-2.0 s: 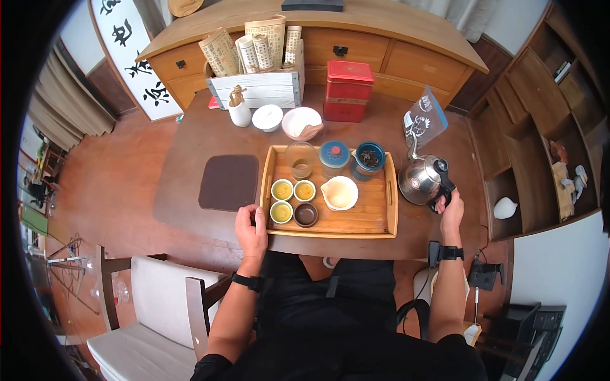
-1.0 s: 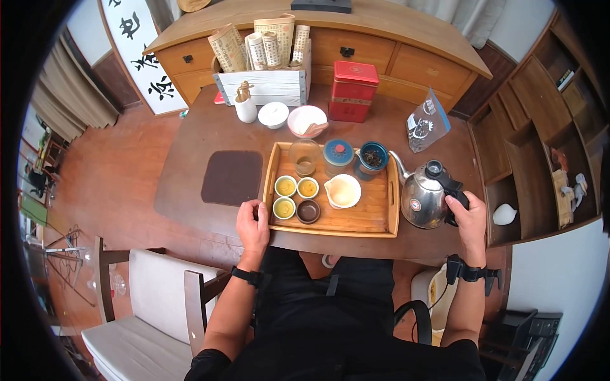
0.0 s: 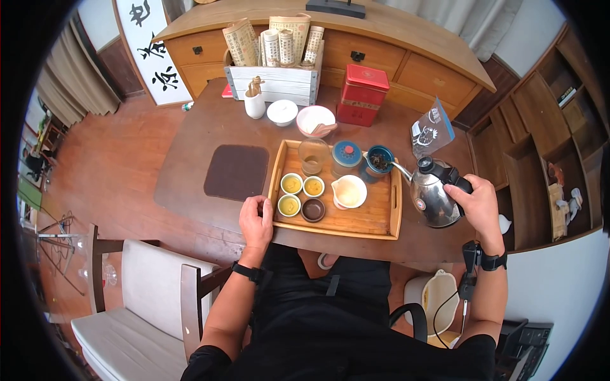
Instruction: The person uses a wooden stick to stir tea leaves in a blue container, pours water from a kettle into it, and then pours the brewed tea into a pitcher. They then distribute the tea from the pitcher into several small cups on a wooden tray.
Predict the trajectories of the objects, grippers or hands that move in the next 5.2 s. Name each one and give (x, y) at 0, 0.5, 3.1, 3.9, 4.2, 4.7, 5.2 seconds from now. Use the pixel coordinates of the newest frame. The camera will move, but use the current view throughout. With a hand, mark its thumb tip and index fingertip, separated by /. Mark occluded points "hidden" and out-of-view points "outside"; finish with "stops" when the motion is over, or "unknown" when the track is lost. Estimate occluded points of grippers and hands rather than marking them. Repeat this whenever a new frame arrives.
right hand: (449, 188)/(457, 194) (449, 186)/(458, 188) (458, 187)/(461, 196) (461, 190)/(450, 201) (466, 193)/(459, 197) (387, 173)/(406, 152) (372, 170)/(392, 145)

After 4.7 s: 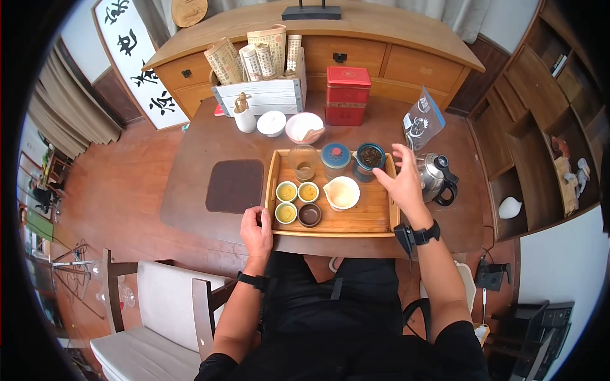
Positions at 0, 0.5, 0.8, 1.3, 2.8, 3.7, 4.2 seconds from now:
right hand: (377, 170)/(394, 146) (364, 169)/(381, 141) stops

